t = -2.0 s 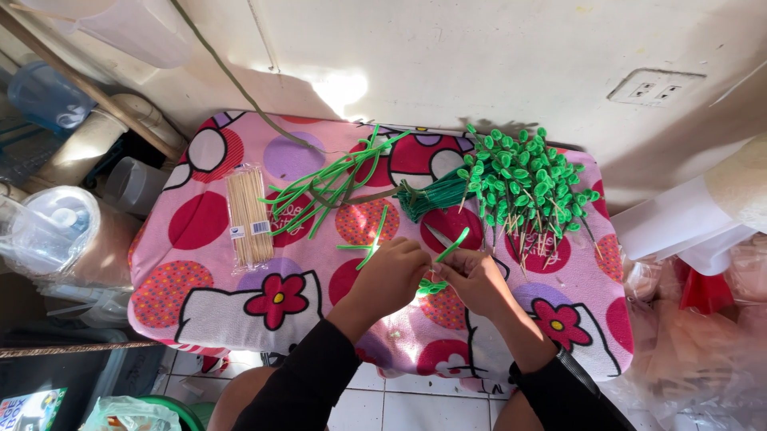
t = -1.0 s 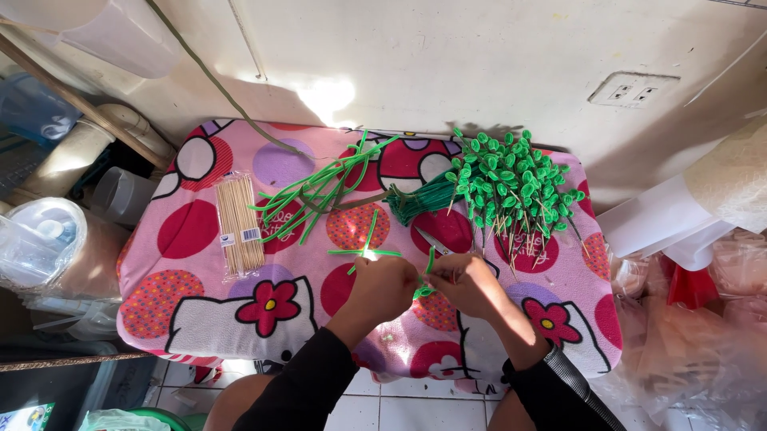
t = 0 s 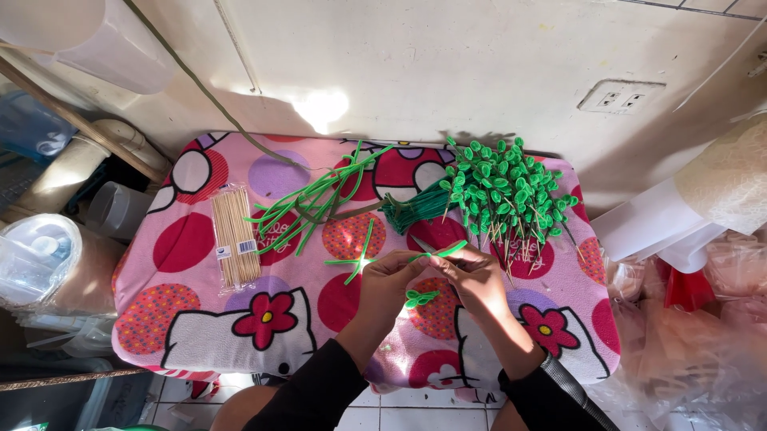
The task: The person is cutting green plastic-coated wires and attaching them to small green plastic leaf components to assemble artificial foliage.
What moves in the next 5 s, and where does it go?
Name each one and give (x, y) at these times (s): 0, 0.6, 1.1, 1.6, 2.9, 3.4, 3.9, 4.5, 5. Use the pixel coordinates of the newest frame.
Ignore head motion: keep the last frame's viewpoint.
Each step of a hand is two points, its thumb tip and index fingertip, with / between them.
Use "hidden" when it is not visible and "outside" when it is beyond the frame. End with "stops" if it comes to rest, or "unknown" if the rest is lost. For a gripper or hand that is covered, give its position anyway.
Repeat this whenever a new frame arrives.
green pipe cleaner: (433, 254) (429, 255) (429, 254) (418, 276) (416, 292) stops
left hand: (432, 260)/(429, 258) (440, 268)/(434, 256) (428, 259)/(428, 258) (416, 286)/(421, 285) (406, 297)/(412, 302) (405, 299)/(416, 299) (408, 303)/(413, 301) (405, 293)/(412, 295) (410, 293)/(411, 296)
right hand: (429, 255)/(433, 258) (428, 259)/(427, 264) (427, 258)/(427, 260) (424, 274)/(420, 275) (414, 291)/(414, 288) (417, 289)/(412, 287) (417, 298)/(410, 284) (424, 290)/(435, 296) (418, 293)/(418, 293)

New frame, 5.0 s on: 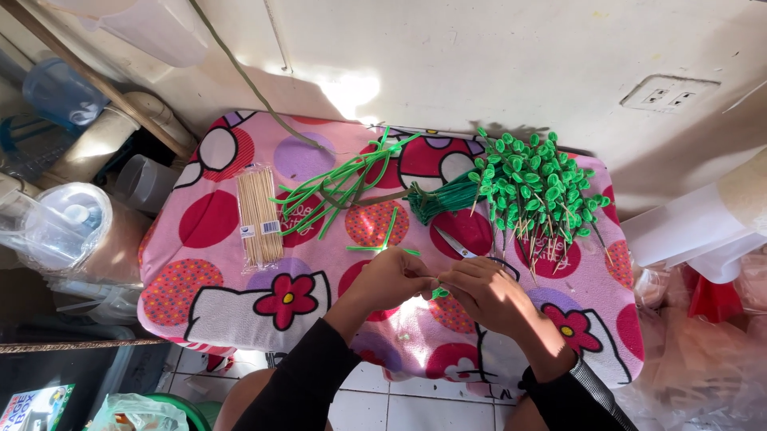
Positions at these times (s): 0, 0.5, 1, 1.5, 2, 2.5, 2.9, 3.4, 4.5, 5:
green pipe cleaner: (437, 285) (435, 284) (433, 284) (431, 282) (433, 272) (426, 274) hidden hidden hidden hidden
green pipe cleaner: (380, 249) (380, 249) (380, 249) (380, 249) (380, 249) (380, 249) (380, 249) (395, 258) (455, 296) (453, 257)
left hand: (434, 285)/(435, 288) (431, 278)/(433, 288) (430, 280)/(429, 287) (424, 280)/(430, 280) (426, 272)/(427, 269) (380, 229)/(371, 246) (345, 195)/(348, 215) (380, 253)/(387, 242) (425, 279)/(426, 276) (419, 250)/(423, 251)
right hand: (443, 286)/(442, 286) (442, 280)/(452, 293) (443, 284)/(435, 276) (436, 282)/(449, 293) (444, 273)/(443, 278) (431, 268)/(431, 263) (417, 256)/(419, 253) (422, 267)/(417, 257) (433, 265)/(431, 263) (437, 251)/(436, 253)

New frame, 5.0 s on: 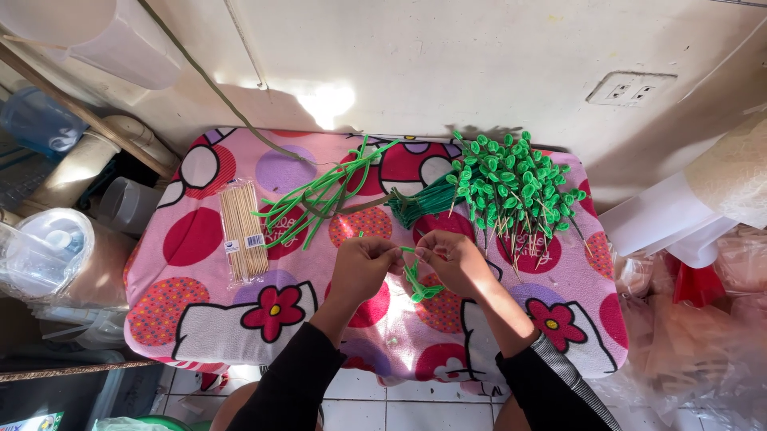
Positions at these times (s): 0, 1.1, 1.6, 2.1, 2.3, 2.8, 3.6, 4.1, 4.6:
green pipe cleaner: (407, 257) (411, 253) (426, 242) (420, 248) (421, 246) (431, 253) (410, 264) (403, 264) (404, 280)
left hand: (400, 254)/(405, 254) (410, 250)/(408, 248) (417, 246)/(417, 242) (419, 254)/(415, 251) (415, 249)/(415, 247) (418, 261)/(416, 247) (409, 283)/(413, 280) (415, 284)/(419, 280) (412, 277)/(417, 274)
right hand: (418, 254)/(417, 256) (417, 261)/(416, 261) (423, 249)/(423, 249) (421, 260)/(420, 258) (428, 257)/(427, 255) (433, 262)/(432, 264) (428, 275)/(420, 271) (426, 286)/(419, 279) (418, 282)/(416, 269)

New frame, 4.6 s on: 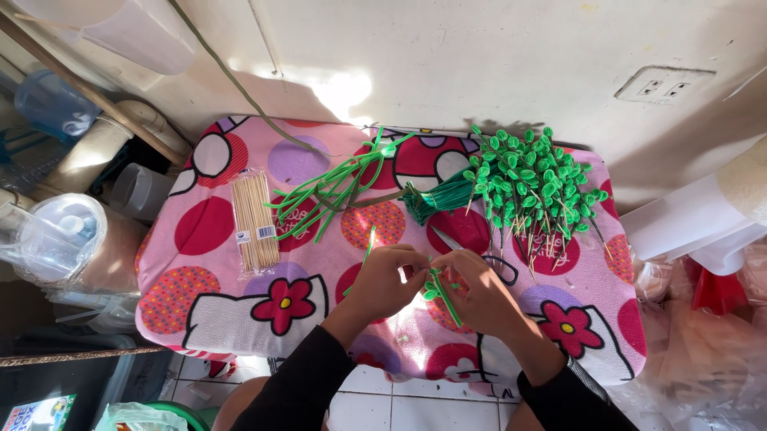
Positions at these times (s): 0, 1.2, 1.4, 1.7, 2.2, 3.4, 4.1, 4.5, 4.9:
green pipe cleaner: (439, 287) (437, 267) (432, 269) (432, 276) (455, 245) (443, 266) (446, 254) (442, 262) (445, 273)
left hand: (427, 274)/(432, 272) (433, 293)/(434, 296) (430, 295)/(429, 296) (425, 298)/(422, 300) (448, 251)/(447, 248) (437, 268)/(436, 269) (445, 262)/(446, 256) (441, 270)/(446, 266) (438, 282)/(449, 277)
right hand: (433, 280)/(431, 267) (444, 272)/(440, 269) (436, 278)/(433, 280) (431, 294)/(444, 297) (458, 245)/(456, 249) (445, 267)/(441, 262) (448, 252)/(447, 263) (451, 255)/(443, 256) (450, 260)/(437, 263)

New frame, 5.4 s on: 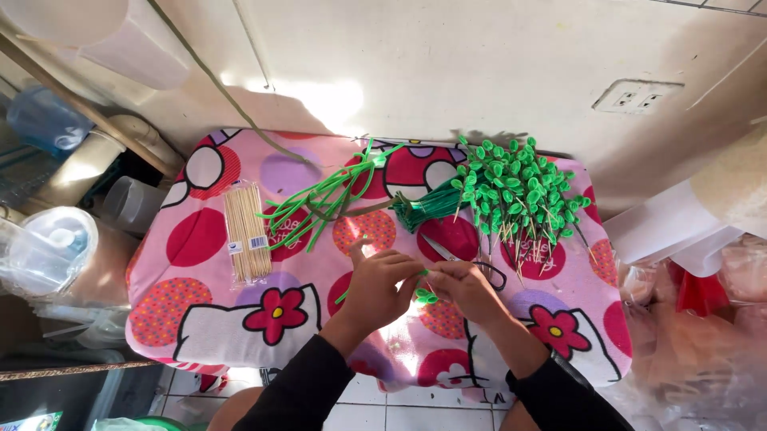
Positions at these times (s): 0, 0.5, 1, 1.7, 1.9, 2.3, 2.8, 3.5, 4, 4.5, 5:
green pipe cleaner: (342, 297) (342, 297) (342, 297) (342, 297) (342, 297) (342, 297) (361, 255) (400, 285) (419, 280) (420, 296) (427, 262)
left hand: (418, 277)/(429, 273) (413, 275)/(418, 274) (415, 272)/(420, 273) (422, 273)/(425, 269) (415, 271)/(420, 272) (417, 270)/(421, 268) (364, 275)/(361, 266) (412, 286)/(413, 276) (419, 302)/(419, 292) (416, 291)/(421, 290) (427, 258)/(427, 258)
right hand: (429, 275)/(434, 292) (428, 280)/(424, 267) (429, 272)/(428, 284) (430, 274)/(444, 285) (429, 273)/(427, 277) (426, 274)/(421, 287) (430, 284)/(433, 269) (430, 269)/(425, 264) (425, 289)/(430, 291) (424, 276)/(424, 278) (428, 262)/(427, 264)

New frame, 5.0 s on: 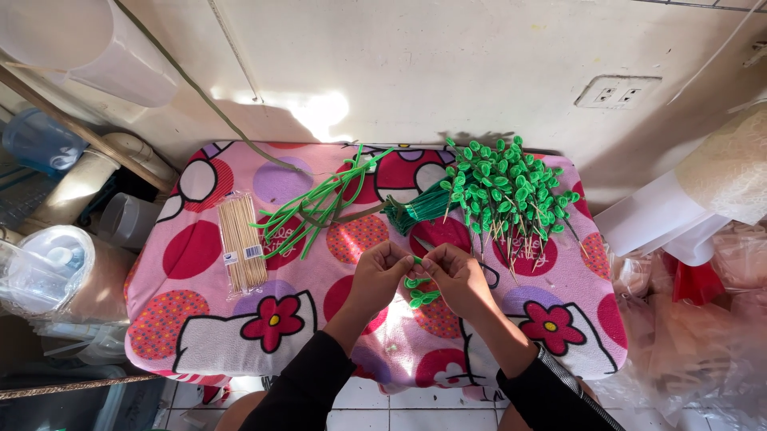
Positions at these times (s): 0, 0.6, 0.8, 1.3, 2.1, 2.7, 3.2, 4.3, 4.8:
green pipe cleaner: (417, 261) (422, 273) (415, 279) (411, 279) (423, 292) (426, 267) (433, 258) (416, 280) (431, 249)
left hand: (418, 258)/(418, 257) (418, 274)/(418, 267) (405, 275)/(409, 274) (400, 286)/(404, 287) (411, 278)/(412, 278) (413, 280)/(415, 279) (426, 268)/(426, 261) (402, 290)/(406, 293) (431, 261)/(426, 245)
right hand: (419, 261)/(418, 264) (419, 273)/(417, 271) (417, 278)/(414, 278) (418, 274)/(415, 274) (423, 279)/(416, 291) (420, 281)/(425, 290) (418, 266)/(421, 269) (418, 286)/(411, 282) (426, 251)/(425, 255)

